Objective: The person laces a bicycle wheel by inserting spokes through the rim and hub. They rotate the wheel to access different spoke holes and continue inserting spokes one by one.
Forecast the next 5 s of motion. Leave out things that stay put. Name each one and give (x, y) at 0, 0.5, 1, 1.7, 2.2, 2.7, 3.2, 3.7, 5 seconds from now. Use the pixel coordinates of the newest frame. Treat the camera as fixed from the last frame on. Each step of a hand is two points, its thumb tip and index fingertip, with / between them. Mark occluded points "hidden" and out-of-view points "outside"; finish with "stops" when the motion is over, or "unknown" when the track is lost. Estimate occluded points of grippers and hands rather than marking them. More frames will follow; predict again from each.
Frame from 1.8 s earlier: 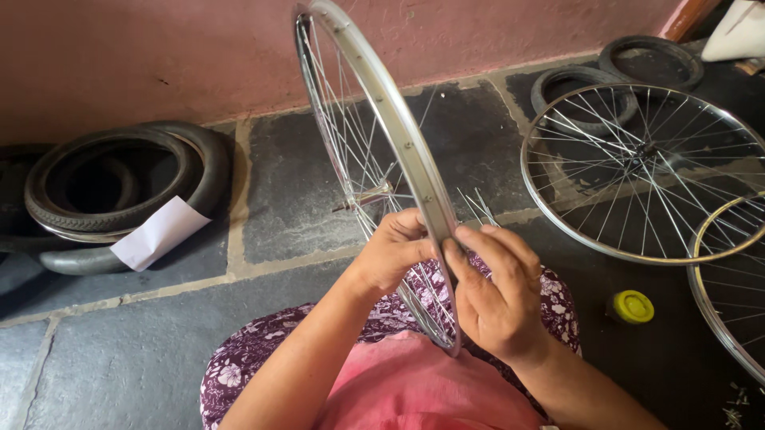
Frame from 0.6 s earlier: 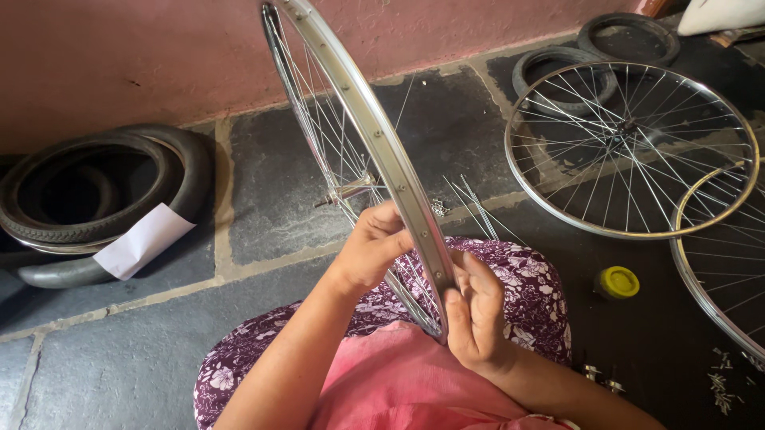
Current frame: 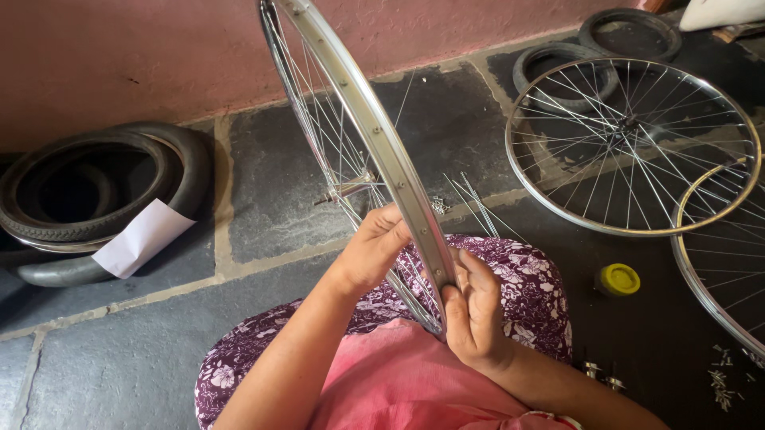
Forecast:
silver bicycle wheel, partly laced: (354, 184) (355, 183) (351, 173) (323, 178) (306, 175) (320, 175) (306, 174) (308, 177) (313, 179)
left hand: (419, 223)/(436, 228) (413, 225)/(428, 224) (362, 199)/(386, 179) (230, 264)/(228, 224) (258, 246)/(243, 223) (280, 251)/(241, 197) (262, 249)/(212, 174) (255, 250)/(211, 176) (246, 253)/(207, 180)
right hand: (452, 291)/(466, 253) (450, 292)/(461, 255) (413, 275)/(430, 223) (397, 149)/(409, 136) (316, 187)/(282, 157) (332, 199)/(314, 176) (302, 174)/(300, 162) (325, 176)/(323, 156) (363, 159)/(368, 140)

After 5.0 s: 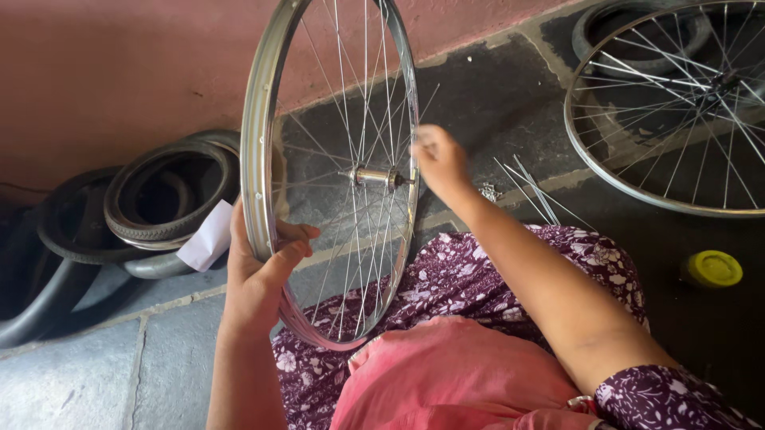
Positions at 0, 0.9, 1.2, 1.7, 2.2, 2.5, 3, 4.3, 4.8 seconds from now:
silver bicycle wheel, partly laced: (356, 174) (361, 172) (360, 175) (358, 177) (340, 173) (338, 165) (337, 164) (391, 182) (395, 182)
left hand: (299, 248)/(262, 182) (315, 279)/(290, 227) (354, 296)/(291, 245) (292, 248)/(301, 203) (250, 281)/(247, 231) (223, 253)/(227, 203) (221, 244)/(227, 195) (454, 218)/(466, 208) (463, 226)/(471, 228)
right hand: (408, 149)/(412, 129) (347, 106)/(337, 98) (344, 153)/(334, 144) (385, 164)/(379, 150) (524, 196)/(524, 192) (496, 217)/(497, 209) (500, 206)/(499, 203) (483, 342)/(484, 329) (491, 341)/(489, 330)

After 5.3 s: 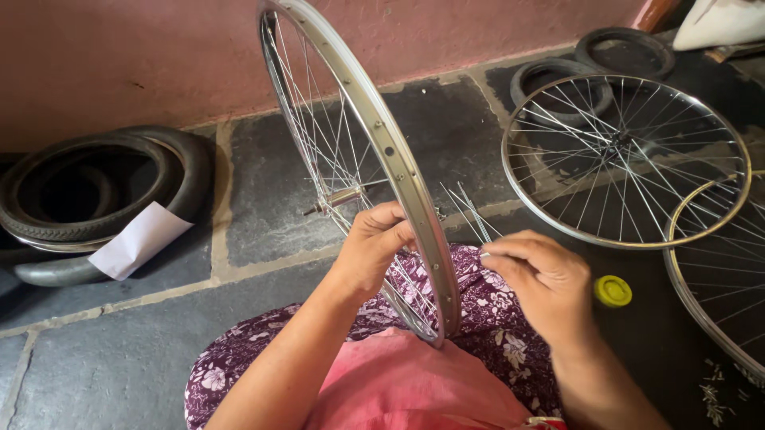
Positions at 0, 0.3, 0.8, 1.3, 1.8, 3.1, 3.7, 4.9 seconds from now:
silver bicycle wheel, partly laced: (349, 195) (347, 195) (346, 194) (345, 195) (343, 197) (339, 200) (331, 181) (305, 182)
small metal spoke nipple: (484, 253) (440, 235) hidden hidden hidden hidden hidden hidden
left hand: (416, 224)/(427, 223) (411, 227)/(422, 222) (409, 223)/(417, 217) (413, 223)/(420, 219) (406, 225)/(424, 222) (396, 232)/(413, 237) (337, 224)/(333, 173) (215, 260)/(207, 205)
right hand: (488, 260)/(488, 249) (450, 236)/(449, 224) (429, 226)/(428, 214) (429, 230)/(423, 218) (427, 252)/(413, 231) (419, 319)/(453, 281) (359, 313)/(394, 244) (387, 161)/(385, 168)

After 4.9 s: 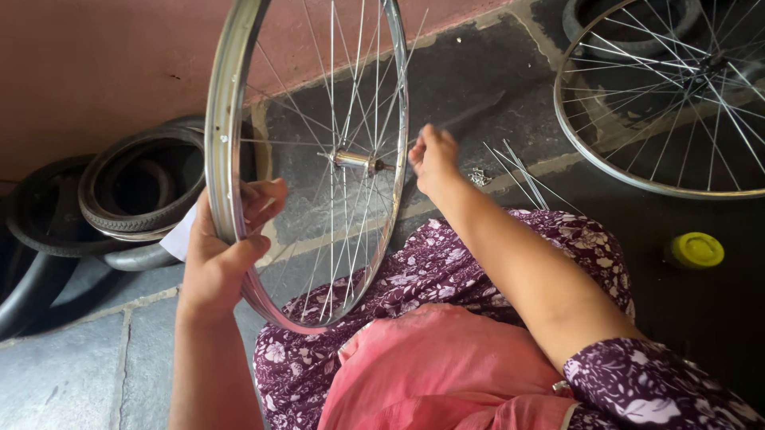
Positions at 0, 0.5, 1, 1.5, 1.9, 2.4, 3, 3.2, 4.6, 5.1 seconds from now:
silver bicycle wheel, partly laced: (338, 158) (346, 158) (338, 159) (335, 151) (335, 159) (328, 167) (322, 166) (318, 163) (322, 140) (354, 152)
left hand: (262, 243)/(248, 191) (276, 247)/(266, 191) (278, 241)/(263, 187) (301, 231)/(285, 179) (301, 256)/(282, 209) (297, 245)/(253, 211) (275, 302)/(271, 237) (272, 291)/(268, 230) (261, 228)/(243, 148) (443, 211)/(409, 158)
right hand: (423, 124)/(421, 132) (413, 95)/(417, 86) (341, 148)/(307, 112) (330, 128)/(335, 121) (327, 133)/(319, 138) (320, 158)/(312, 164) (293, 228)/(289, 230) (286, 220)/(282, 222) (477, 153)/(478, 151) (437, 292)/(429, 292)

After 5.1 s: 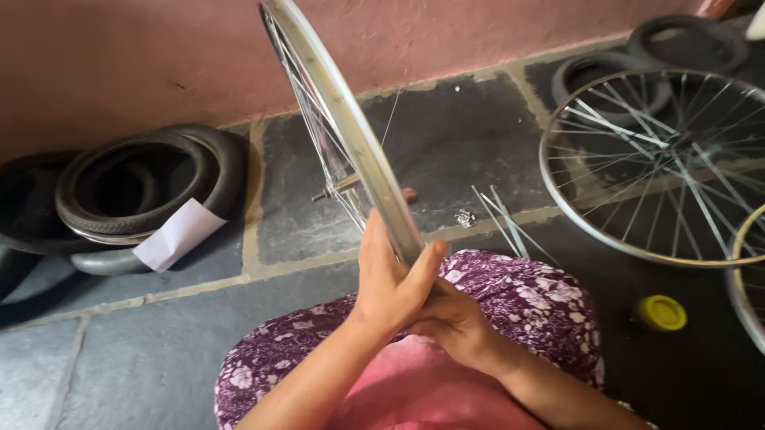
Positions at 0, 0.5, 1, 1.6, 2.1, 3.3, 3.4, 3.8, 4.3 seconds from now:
silver bicycle wheel, partly laced: (349, 182) (372, 199) (362, 202) stops
small metal spoke nipple: hidden (448, 370) (463, 369) (463, 250) hidden hidden hidden hidden hidden
left hand: (428, 248)/(402, 194) (436, 243)/(439, 246) (429, 249)/(439, 243) (433, 243)/(442, 240) (437, 244)/(445, 235) (433, 248)/(449, 247) stops
right hand: (414, 328)/(407, 327) (459, 370)/(448, 366) (469, 365)/(465, 361) (472, 255)/(477, 246) (456, 252)/(453, 240) (474, 318)/(481, 289) (465, 326)/(486, 298) (460, 326)/(482, 305) (458, 329)/(481, 308)

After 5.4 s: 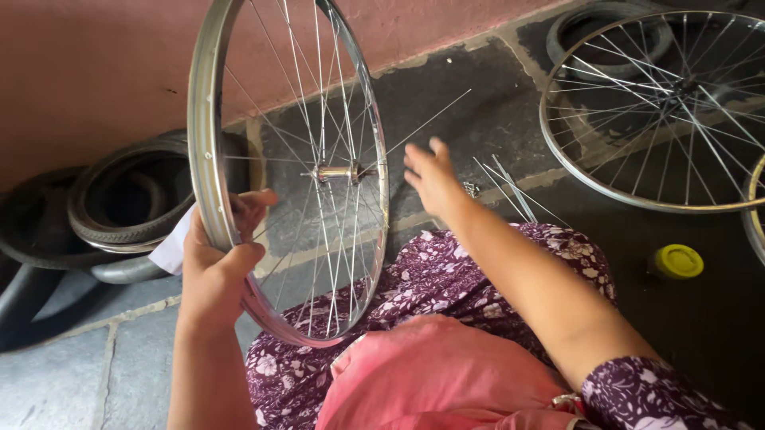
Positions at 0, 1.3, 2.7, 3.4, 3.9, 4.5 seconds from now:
silver bicycle wheel, partly laced: (323, 172) (335, 168) (323, 180) (308, 162) (319, 160) (363, 171)
left hand: (258, 253)/(243, 208) (302, 276)/(298, 231) (279, 312)/(256, 244) (199, 264)/(184, 185) (256, 276)/(236, 190) (441, 243)/(432, 191)
right hand: (411, 151)/(430, 142) (339, 151)/(338, 145) (474, 159)/(471, 147) (483, 200)/(486, 204) (462, 166)/(460, 159) (443, 329)/(439, 320)

